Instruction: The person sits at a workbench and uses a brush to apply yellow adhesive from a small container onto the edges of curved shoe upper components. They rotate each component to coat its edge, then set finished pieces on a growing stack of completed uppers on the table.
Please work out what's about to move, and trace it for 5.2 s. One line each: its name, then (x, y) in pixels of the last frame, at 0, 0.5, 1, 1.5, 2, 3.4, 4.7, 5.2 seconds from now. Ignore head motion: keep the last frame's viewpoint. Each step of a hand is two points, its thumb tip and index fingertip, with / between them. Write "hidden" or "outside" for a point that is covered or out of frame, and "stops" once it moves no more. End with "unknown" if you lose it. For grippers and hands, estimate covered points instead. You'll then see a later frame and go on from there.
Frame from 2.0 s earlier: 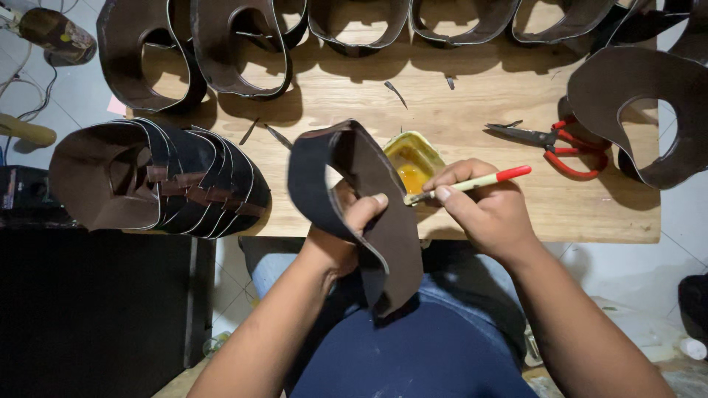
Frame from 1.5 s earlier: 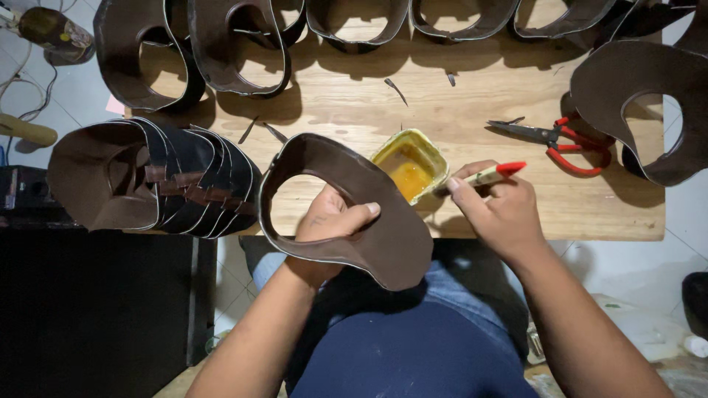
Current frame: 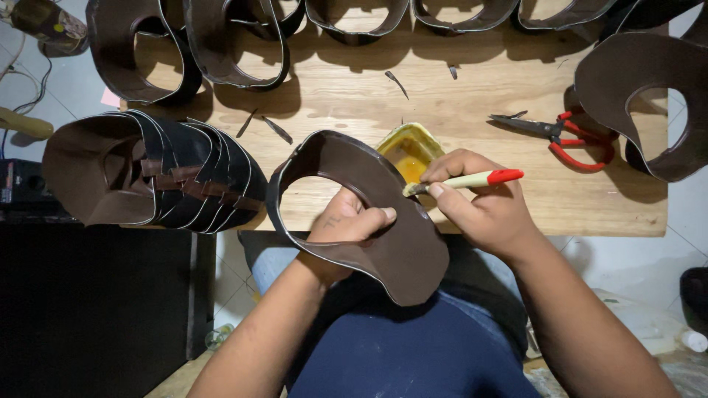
brown and black shoe upper: (371, 201) (353, 212) (352, 219) (342, 219) (311, 223) (344, 233) (368, 248) (363, 248)
red-tipped glue brush: (465, 181) (486, 179) (486, 182) (486, 172) (437, 145) (472, 172) (481, 162) (482, 171)
left hand: (389, 214)/(396, 190) (391, 218)/(396, 203) (387, 221)/(401, 223) (376, 210)/(390, 210) (338, 207)/(351, 203) (375, 219)/(392, 213) (369, 216)/(387, 202) (367, 221)/(388, 207)
right hand: (438, 193)/(436, 186) (460, 186)/(457, 178) (458, 188)/(456, 181) (460, 182)/(454, 170) (416, 154)/(427, 131) (443, 184)/(444, 178) (456, 166)/(455, 152) (457, 173)/(456, 160)

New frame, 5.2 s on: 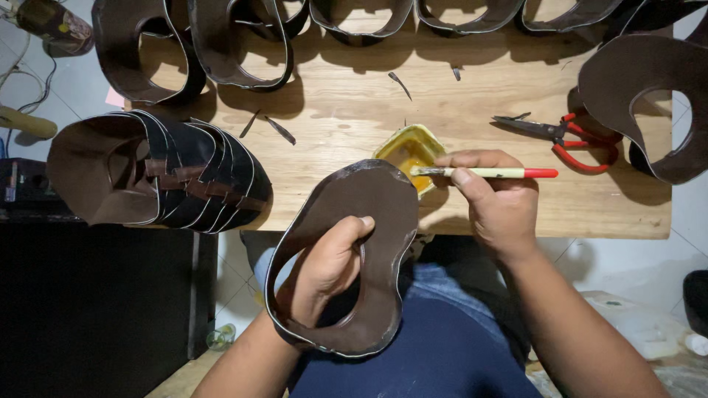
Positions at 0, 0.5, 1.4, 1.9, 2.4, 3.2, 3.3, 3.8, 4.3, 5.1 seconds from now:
brown and black shoe upper: (365, 249) (365, 246) (371, 249) (375, 243) (371, 237) (368, 242) (369, 244) (371, 236) (375, 248) (359, 217)
red-tipped glue brush: (485, 172) (478, 184) (468, 182) (470, 178) (463, 205) (471, 165) (471, 162) (491, 130) (468, 187) (492, 143)
left hand: (369, 222)/(390, 208) (372, 215)/(390, 204) (382, 221)/(394, 200) (379, 213)/(384, 190) (377, 208)/(379, 184) (384, 224)/(396, 194) (387, 226)/(400, 192) (378, 206)/(391, 194) (394, 235)/(401, 225) (366, 193)/(376, 184)
right hand: (460, 175)/(459, 161) (450, 191)/(450, 183) (440, 184)/(435, 172) (448, 182)/(445, 169) (434, 208)/(433, 203) (440, 169)/(439, 157) (439, 166)/(437, 152) (457, 130)/(458, 118) (444, 194)/(440, 184) (488, 134)/(480, 142)

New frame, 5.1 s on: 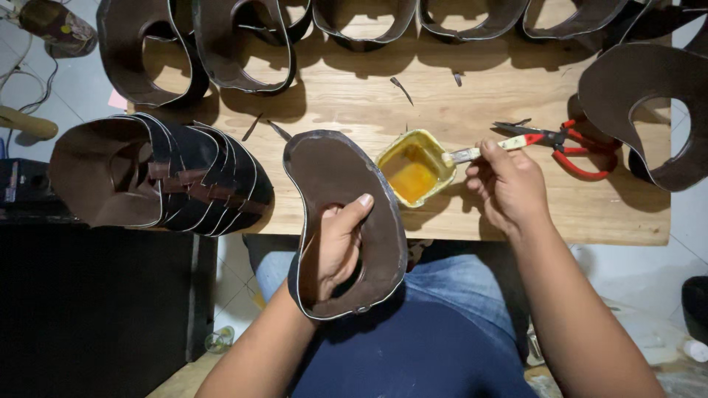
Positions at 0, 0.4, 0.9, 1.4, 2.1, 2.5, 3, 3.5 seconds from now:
brown and black shoe upper: (360, 221) (351, 207) (361, 106) (357, 3) (349, 9) stops
red-tipped glue brush: (492, 148) (472, 156) stops
brown and black shoe upper: (649, 96) (649, 96) (649, 96) (649, 96) (649, 96) (669, 98) (682, 108) (327, 200)
left hand: (367, 197)/(376, 188) (358, 182)/(367, 177) (338, 160)/(347, 156) (335, 160)/(332, 146) (333, 159)/(324, 145) (326, 155)/(321, 142) (316, 160)/(316, 149) (362, 183)/(359, 153)
right hand: (488, 139)/(480, 148) (466, 192)/(466, 177) (391, 205)/(391, 197) (363, 90)/(358, 77) (436, 113)/(443, 101) (629, 158)/(692, 132) (707, 142)/outside (438, 246)/(443, 199)

